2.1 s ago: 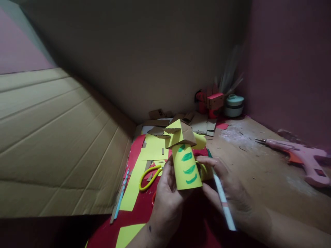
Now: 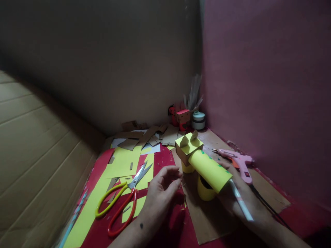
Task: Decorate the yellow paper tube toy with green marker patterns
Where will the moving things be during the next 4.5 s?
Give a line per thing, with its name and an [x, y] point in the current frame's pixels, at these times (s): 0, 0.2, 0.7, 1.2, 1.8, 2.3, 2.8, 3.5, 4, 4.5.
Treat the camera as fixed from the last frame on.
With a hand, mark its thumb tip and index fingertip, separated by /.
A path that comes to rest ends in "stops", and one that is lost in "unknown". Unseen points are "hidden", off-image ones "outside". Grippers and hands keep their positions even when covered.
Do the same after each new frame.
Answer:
yellow paper tube animal toy: [200, 163] [200, 163] [200, 160] [195, 174] [185, 174] [188, 178] [190, 180] [189, 180] stops
green marker with white barrel: [238, 197] [240, 191] [237, 190] [247, 178] [246, 207] [235, 202] [234, 200] [237, 202] [236, 203] [241, 203]
left hand: [183, 178]/[181, 172] [192, 183]/[191, 176] [177, 163]/[171, 153] [181, 200]/[169, 147] [183, 200]/[158, 166] [187, 201]/[157, 171] [189, 206]/[155, 172] [186, 206]/[154, 172] [188, 205]/[156, 172] [181, 206]/[154, 172]
right hand: [214, 187]/[213, 163] [217, 187]/[216, 162] [211, 182]/[223, 157] [222, 179]/[218, 154] [215, 188]/[212, 176] [210, 188]/[210, 188] [214, 191]/[217, 189] [211, 193]/[214, 188] [211, 195]/[213, 189] [213, 190]/[216, 191]

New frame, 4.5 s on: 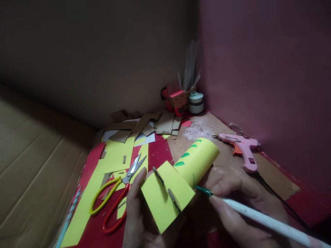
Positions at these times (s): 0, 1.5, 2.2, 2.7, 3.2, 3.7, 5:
left hand: [175, 206]/[141, 171] [178, 202]/[141, 171] [170, 201]/[139, 170] [177, 201]/[142, 170] stops
right hand: [212, 192]/[217, 199] [208, 192]/[211, 203] [209, 187]/[213, 191] [208, 185]/[210, 185] [205, 186]/[207, 187] [208, 186]/[213, 189] [210, 191]/[213, 193]

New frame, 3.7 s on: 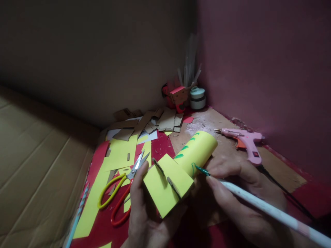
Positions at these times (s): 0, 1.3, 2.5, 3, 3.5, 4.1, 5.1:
green marker with white barrel: [254, 201] [257, 204] [254, 208] [250, 199] [253, 204] [255, 205] [253, 202]
right hand: [209, 178]/[214, 180] [211, 183]/[214, 184] [211, 182]/[215, 192] [208, 179]/[212, 180] [210, 180]/[213, 186] [211, 183]/[214, 185] [211, 181]/[214, 181]

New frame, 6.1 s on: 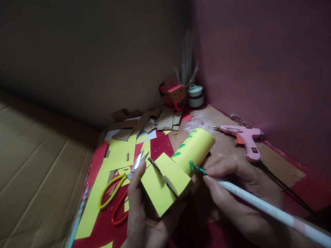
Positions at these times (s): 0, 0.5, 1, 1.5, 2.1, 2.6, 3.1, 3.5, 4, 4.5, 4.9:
right hand: [206, 177]/[209, 180] [210, 180]/[213, 186] [207, 178]/[210, 180] [205, 178]/[209, 176] [205, 179]/[208, 178] [208, 178]/[212, 183] [208, 178]/[211, 177] [208, 177]/[210, 177] [209, 177]/[210, 181] [210, 177]/[213, 183] [210, 179]/[212, 186]

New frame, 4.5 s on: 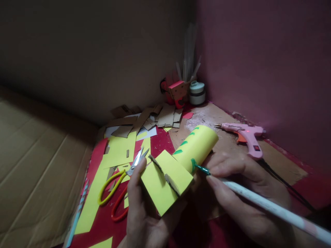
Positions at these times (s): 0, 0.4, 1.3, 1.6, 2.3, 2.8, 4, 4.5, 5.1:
right hand: [211, 175]/[215, 181] [212, 177]/[215, 184] [211, 175]/[214, 179] [211, 177]/[214, 184] [210, 177]/[214, 179] [213, 177]/[214, 183] [211, 177]/[214, 178] [209, 177]/[210, 176] [213, 178]/[214, 181]

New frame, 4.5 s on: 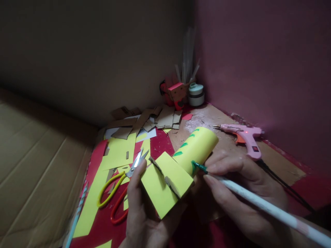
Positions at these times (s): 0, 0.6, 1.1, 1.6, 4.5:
green marker with white barrel: [252, 198] [255, 199] [254, 200] [255, 206] [264, 205]
right hand: [209, 178]/[211, 177] [213, 179]/[215, 182] [210, 180]/[214, 184] [210, 180]/[213, 188] [218, 183]/[224, 186]

